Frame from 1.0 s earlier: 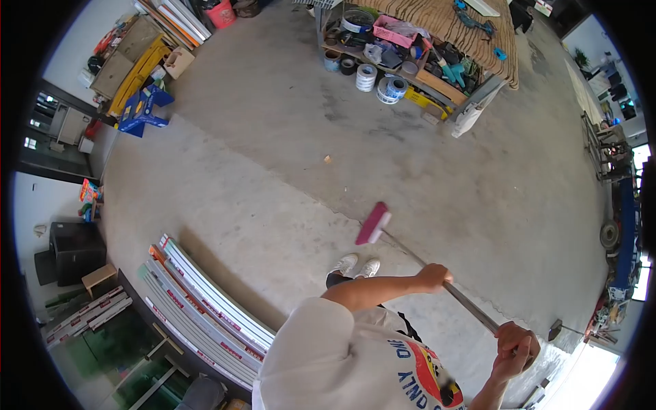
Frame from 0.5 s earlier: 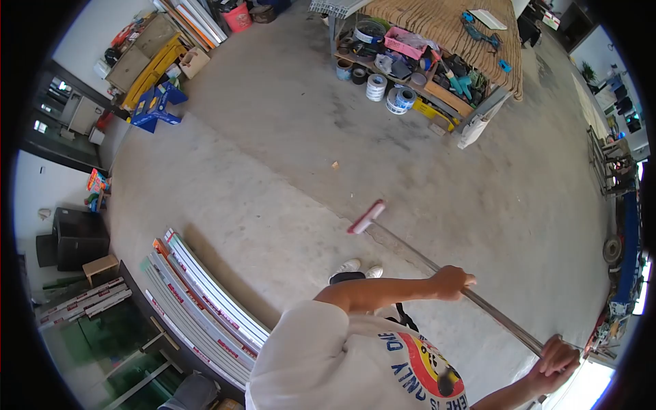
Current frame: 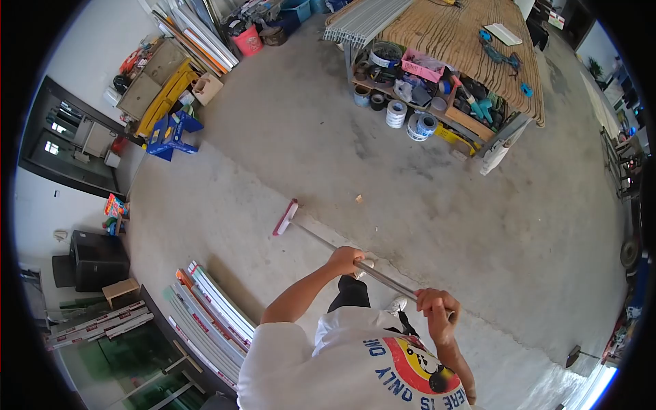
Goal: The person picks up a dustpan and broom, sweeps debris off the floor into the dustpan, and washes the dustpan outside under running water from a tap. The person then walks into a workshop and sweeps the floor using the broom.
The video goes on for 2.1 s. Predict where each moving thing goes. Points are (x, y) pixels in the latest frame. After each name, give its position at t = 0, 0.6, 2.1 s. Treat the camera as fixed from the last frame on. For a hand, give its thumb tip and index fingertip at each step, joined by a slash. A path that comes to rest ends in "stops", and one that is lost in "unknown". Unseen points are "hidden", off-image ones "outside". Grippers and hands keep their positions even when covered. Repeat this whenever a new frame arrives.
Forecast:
pink broom with metal handle: (364, 268) (458, 262) (409, 241)
left hand: (360, 267)/(364, 261) (461, 284)/(466, 285) (406, 253)/(408, 252)
right hand: (443, 301)/(430, 311) (512, 287)/(498, 306) (493, 288)/(476, 301)

